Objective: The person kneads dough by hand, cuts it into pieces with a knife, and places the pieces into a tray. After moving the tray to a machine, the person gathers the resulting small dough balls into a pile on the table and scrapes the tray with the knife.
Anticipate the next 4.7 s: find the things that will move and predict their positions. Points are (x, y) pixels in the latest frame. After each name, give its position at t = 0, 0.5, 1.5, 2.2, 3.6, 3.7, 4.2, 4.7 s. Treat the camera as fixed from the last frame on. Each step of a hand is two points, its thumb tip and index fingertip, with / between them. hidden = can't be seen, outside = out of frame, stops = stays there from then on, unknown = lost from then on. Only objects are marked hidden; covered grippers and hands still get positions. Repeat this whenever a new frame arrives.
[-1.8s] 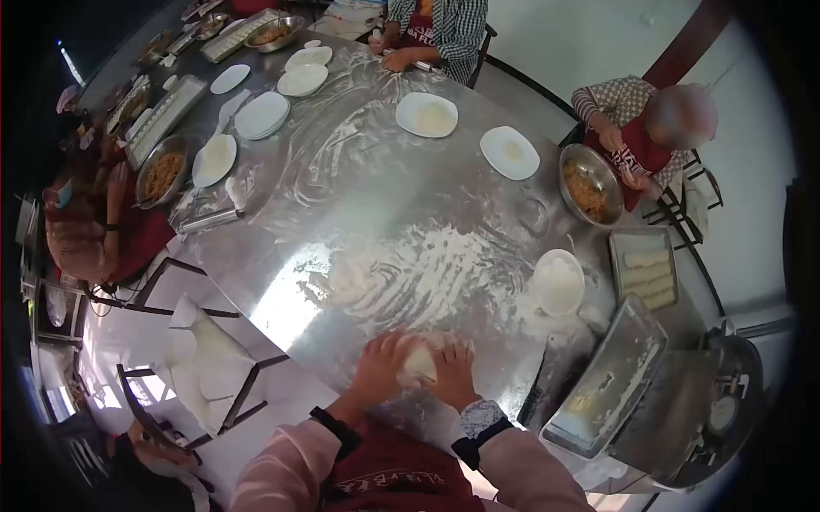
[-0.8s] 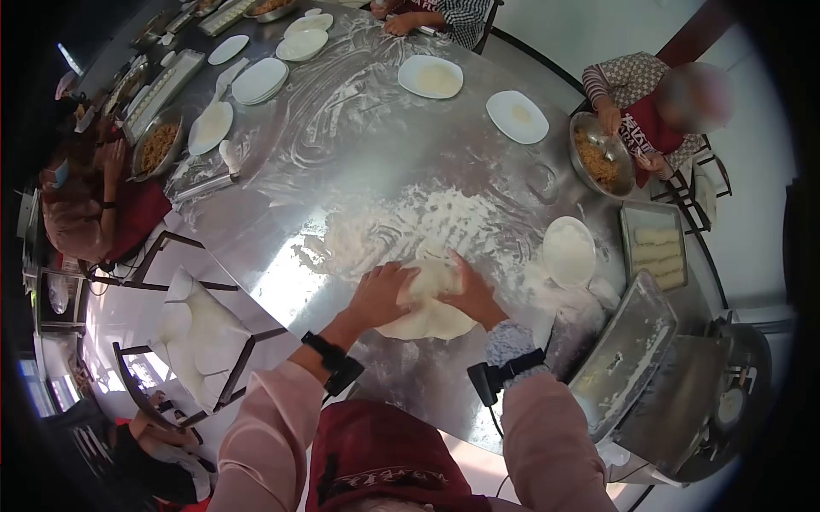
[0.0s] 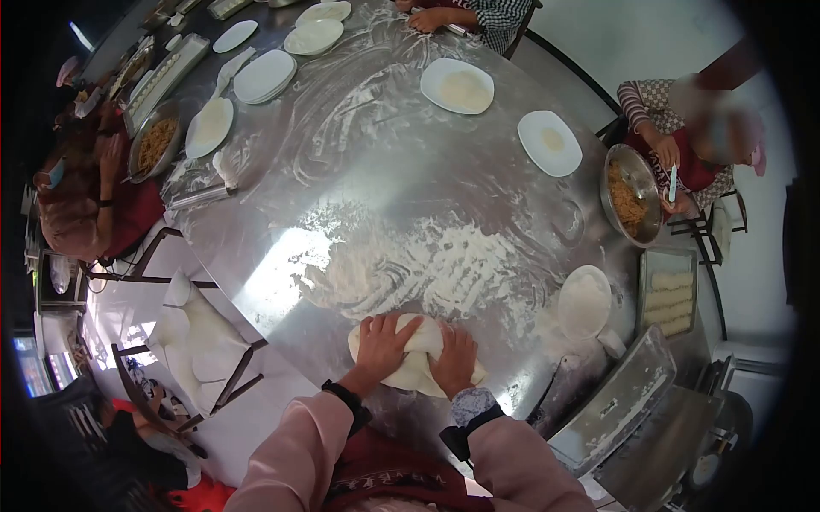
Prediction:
large lump of dough: (416, 355) (422, 371) (407, 361) (400, 390) (428, 371) (437, 381) (425, 368) (425, 368)
black-handled cleaver: (548, 392) (548, 392) (548, 392) (548, 392) (548, 392) (548, 392) (548, 410) (545, 397)
left hand: (405, 346)/(418, 318) (403, 392)/(411, 355) (397, 361)/(402, 333) (375, 392)/(387, 369) (399, 386)/(436, 344) (407, 389)/(444, 347) (532, 440)/(539, 429) (520, 434)/(526, 418)
right hand: (429, 354)/(439, 323) (434, 393)/(448, 344) (426, 375)/(444, 334) (436, 409)/(436, 384) (449, 402)/(476, 377) (477, 419)/(495, 403) (533, 472)/(533, 469) (535, 467)/(538, 460)

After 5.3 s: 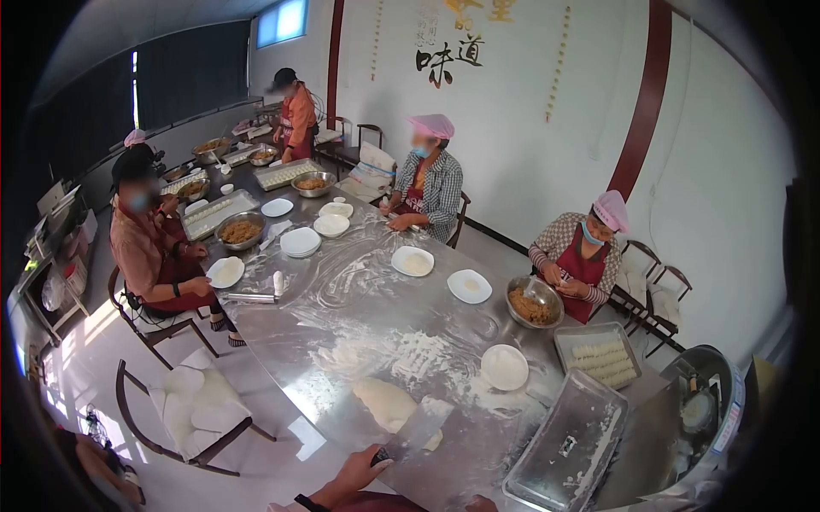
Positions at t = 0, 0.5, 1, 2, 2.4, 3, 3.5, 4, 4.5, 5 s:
large lump of dough: (388, 406) (388, 406) (388, 406) (395, 412) (392, 408) (389, 400) (385, 400) (391, 413) (428, 423) (469, 405)
black-handled cleaver: (415, 431) (298, 459) (298, 461) (334, 413) (340, 402) (380, 398) (382, 404) (375, 405) (357, 410) (406, 435)
left hand: (391, 462)/(384, 450) (283, 483)/(277, 478) (279, 478)/(280, 475) (311, 433)/(313, 429) (321, 420)/(316, 417) (350, 408)/(348, 405) (362, 410)/(363, 408) (343, 411)/(341, 409) (330, 415)/(327, 413) (372, 432)/(382, 426)
right hand: (467, 507)/(468, 501) (417, 510)/(429, 497) (421, 506)/(433, 495) (416, 442)/(431, 428) (412, 442)/(430, 425) (406, 364)/(413, 349) (391, 378)/(394, 366) (396, 407)/(414, 393) (432, 424)/(446, 400) (410, 398)/(416, 375)

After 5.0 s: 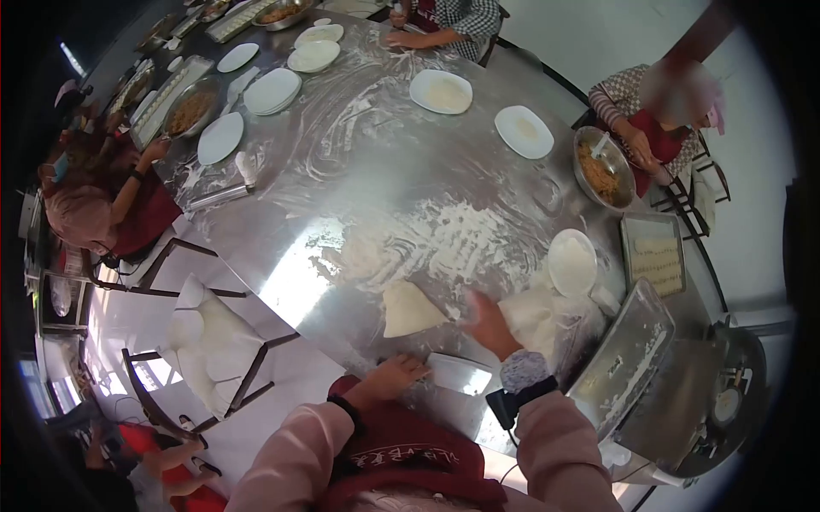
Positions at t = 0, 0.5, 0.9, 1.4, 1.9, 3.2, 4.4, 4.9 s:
smaller piece of dough: (410, 310) (394, 312) (425, 315) (435, 287) (434, 319) (437, 313) outside (548, 496)
black-handled cleaver: (455, 374) (426, 364) stops
left hand: (412, 379)/(425, 368) (392, 308)/(379, 292) (434, 321)/(429, 303) (436, 279)/(426, 263) (433, 316)/(428, 301) (427, 327)/(431, 293) (575, 394)/(573, 381) (582, 290)/(598, 268)
right hand: (460, 325)/(467, 288) (395, 332)/(402, 294) (425, 318)/(430, 302) (440, 276)/(446, 269) (435, 315)/(439, 304) (443, 331)/(459, 314) outside (564, 502)/(556, 488)

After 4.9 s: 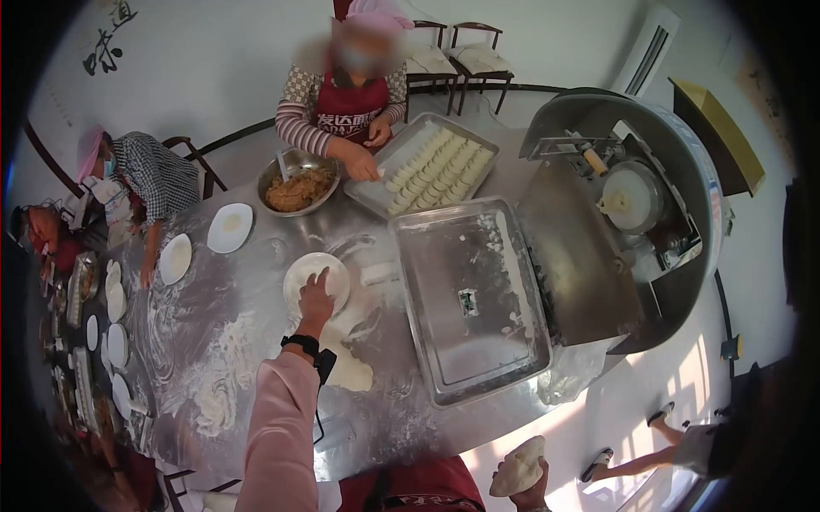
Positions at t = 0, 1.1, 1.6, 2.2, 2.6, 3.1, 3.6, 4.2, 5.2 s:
smaller piece of dough: (518, 467) (575, 419) (600, 398) (528, 473) (572, 469) (659, 394) (664, 409) (691, 461) hidden
floured steel tray: (470, 300) (470, 300) (496, 312) (495, 339) stops
left hand: (333, 300)/(326, 271) (475, 197)/(472, 181) (477, 356)/(477, 338) (516, 486)/(515, 465) (568, 478)/(564, 458) (663, 401)/(649, 388) (669, 412)/(650, 404) (680, 476)/(664, 485) outside
right hand: (545, 458)/(519, 454) (589, 408)/(571, 406) (608, 388)/(593, 384) (628, 413)/(618, 406) (679, 303)/(679, 304) (676, 287)/(677, 289) (672, 322)/(669, 323) (696, 455)/(695, 446) (657, 434)/(654, 432)

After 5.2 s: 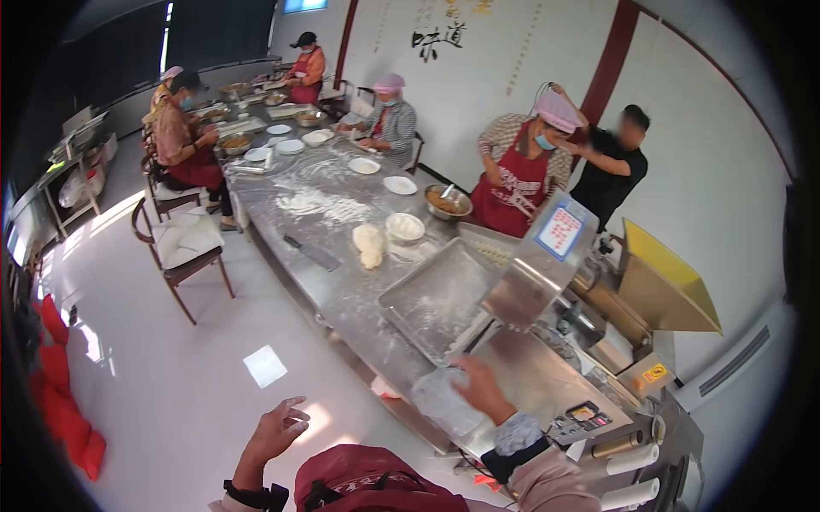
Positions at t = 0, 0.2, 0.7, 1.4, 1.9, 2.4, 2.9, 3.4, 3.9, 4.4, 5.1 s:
handful of small dough balls: hidden hidden hidden hidden hidden hidden (454, 277) (410, 267) (377, 295) (359, 249) (358, 251)
small dough ball: hidden hidden hidden hidden hidden hidden hidden hidden hidden (398, 271) (380, 250)
left hand: (303, 426)/(300, 401) (266, 433)/(262, 411) (264, 367)/(265, 352) (291, 264)/(294, 257) (292, 234)/(297, 231) (292, 251)/(299, 245) (298, 251)/(299, 249) (303, 250)/(308, 244) (307, 249)/(317, 242) (358, 252)/(362, 257) (361, 250)/(361, 255)
right hand: (452, 382)/(453, 361) (380, 433)/(372, 415) (361, 396)/(356, 384) (351, 304)/(350, 297) (360, 292)/(364, 292) (447, 298)/(450, 301) (449, 278)/(456, 277) (412, 265)/(411, 266) (385, 294)/(381, 296) (364, 253)/(366, 257) (373, 261)/(380, 266)

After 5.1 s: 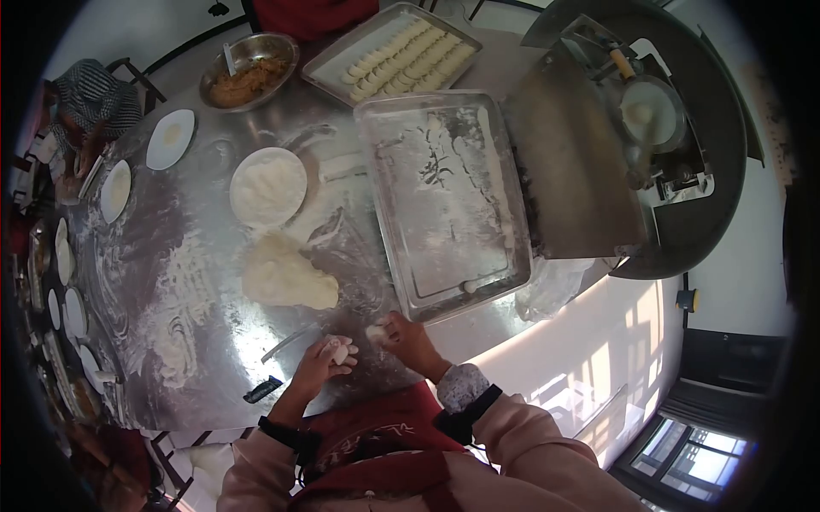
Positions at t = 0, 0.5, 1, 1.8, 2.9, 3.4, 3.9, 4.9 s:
handful of small dough balls: (338, 351) (334, 368) (322, 358) (324, 362) (302, 347) (297, 335) (292, 350) (341, 349)
handful of small dough balls: hidden hidden hidden hidden (475, 167) (401, 198) (431, 239) (362, 340)
left hand: (339, 346)/(346, 343) (339, 354)/(348, 359) (319, 342)/(328, 352) (324, 348)/(329, 352) (300, 339)/(307, 337) (303, 342)/(307, 337) (299, 355)/(298, 341) (338, 343)/(343, 340)
right hand: (378, 337)/(382, 319) (469, 287)/(476, 275) (500, 278)/(508, 267) (457, 286)/(464, 277) (464, 178)/(481, 161) (415, 197)/(413, 182) (429, 248)/(426, 242) (362, 352)/(352, 333)

